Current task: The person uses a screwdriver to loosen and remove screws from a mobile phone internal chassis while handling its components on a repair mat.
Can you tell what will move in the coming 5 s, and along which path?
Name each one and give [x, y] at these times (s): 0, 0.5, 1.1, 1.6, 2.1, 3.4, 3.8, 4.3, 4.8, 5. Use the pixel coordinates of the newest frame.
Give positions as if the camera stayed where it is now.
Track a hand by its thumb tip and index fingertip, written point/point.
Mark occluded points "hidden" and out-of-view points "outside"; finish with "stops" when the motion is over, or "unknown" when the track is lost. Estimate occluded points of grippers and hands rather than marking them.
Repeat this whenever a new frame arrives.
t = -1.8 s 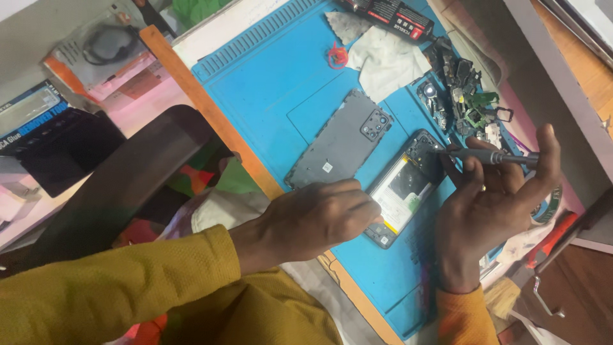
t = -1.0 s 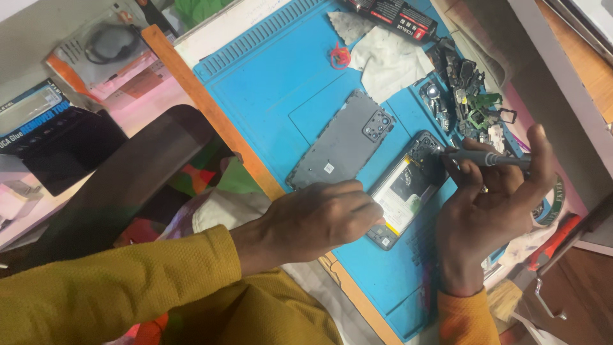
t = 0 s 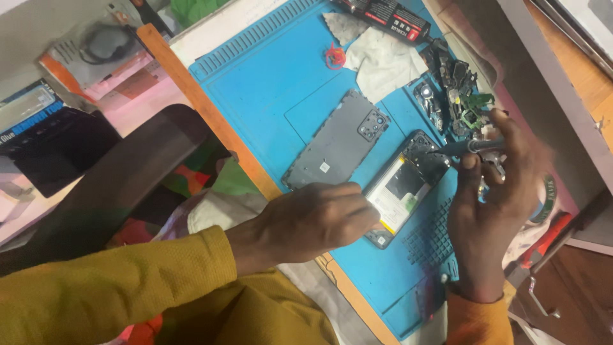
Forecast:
grey precision screwdriver: [469, 147] [473, 150] [466, 144] [463, 146] [439, 224] [444, 242] stops
left hand: [360, 226]/[354, 224] [379, 273]/[355, 269] [355, 261]/[350, 263] [365, 228]/[364, 223] [364, 222]/[361, 208] [361, 231]/[351, 224] [364, 233]/[355, 221] [355, 192]/[361, 195] [363, 209]/[361, 206] [356, 216]/[367, 217]
right hand: [460, 148]/[496, 115] [470, 154]/[507, 118] [469, 152]/[497, 118] [461, 154]/[495, 116] [428, 223]/[503, 202] [435, 245]/[488, 227] [436, 245]/[485, 227] [431, 245]/[482, 227] stops

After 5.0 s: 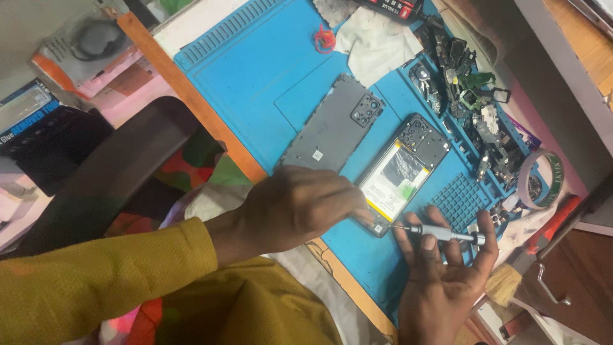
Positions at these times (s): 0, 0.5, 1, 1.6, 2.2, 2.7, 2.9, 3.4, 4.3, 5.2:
grey precision screwdriver: [440, 233] [439, 233] [439, 234] [448, 240] [424, 245] [427, 247] [429, 247] [430, 242] [457, 258] [423, 250]
left hand: [347, 207]/[358, 207] [352, 216]/[360, 211] [356, 222]/[359, 210] [355, 221]/[361, 211] [357, 223]/[360, 213] [351, 223]/[355, 219] [352, 224]/[353, 222] [361, 239]/[346, 223] [359, 242]/[343, 226] [359, 246]/[342, 225]
right hand: [428, 238]/[482, 217] [428, 238]/[482, 218] [428, 237]/[484, 216] [431, 244]/[502, 223] [420, 253]/[451, 237] [418, 248]/[455, 233] [425, 251]/[451, 236] [427, 251]/[459, 230] [432, 252]/[517, 253] [406, 248]/[483, 233]

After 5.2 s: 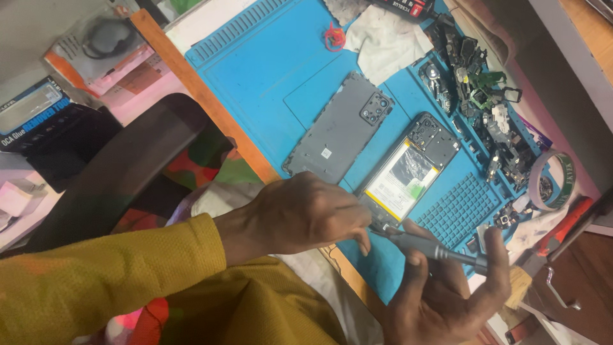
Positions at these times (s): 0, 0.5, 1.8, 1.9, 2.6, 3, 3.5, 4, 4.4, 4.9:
grey precision screwdriver: [433, 250] [458, 248] [427, 249] [427, 247] [427, 250] [428, 248] [424, 247] [430, 249] [454, 243] [424, 233]
left hand: [368, 245]/[351, 223] [355, 225]/[361, 220] [360, 231]/[356, 220] [361, 231]/[356, 219] [359, 232]/[360, 223] [362, 239]/[346, 225] [361, 237]/[351, 226] [359, 228]/[357, 220] [367, 240]/[358, 220] [367, 238]/[351, 219]
right hand: [416, 248]/[494, 234] [446, 242]/[513, 230] [414, 257]/[453, 236] [433, 264]/[457, 241] [423, 253]/[453, 237] [428, 256]/[455, 238] [417, 253]/[449, 237] [422, 254]/[451, 236] [432, 240]/[503, 223] [407, 233]/[465, 217]

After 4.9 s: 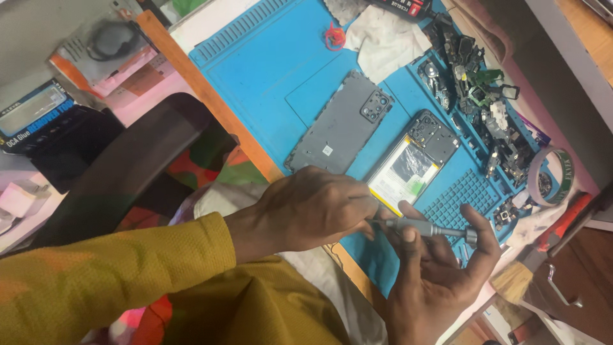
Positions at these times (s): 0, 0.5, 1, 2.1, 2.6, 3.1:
grey precision screwdriver: [426, 229] [425, 230] [427, 227] [432, 217] [434, 217] [410, 231]
left hand: [370, 234]/[354, 215] [368, 235]/[354, 212] [370, 239]/[358, 212] [362, 221]/[352, 216] stops
right hand: [409, 228]/[467, 212] [407, 228]/[468, 216] [412, 229]/[470, 216] [419, 212]/[470, 188] [418, 211]/[477, 189] [402, 233]/[434, 216]

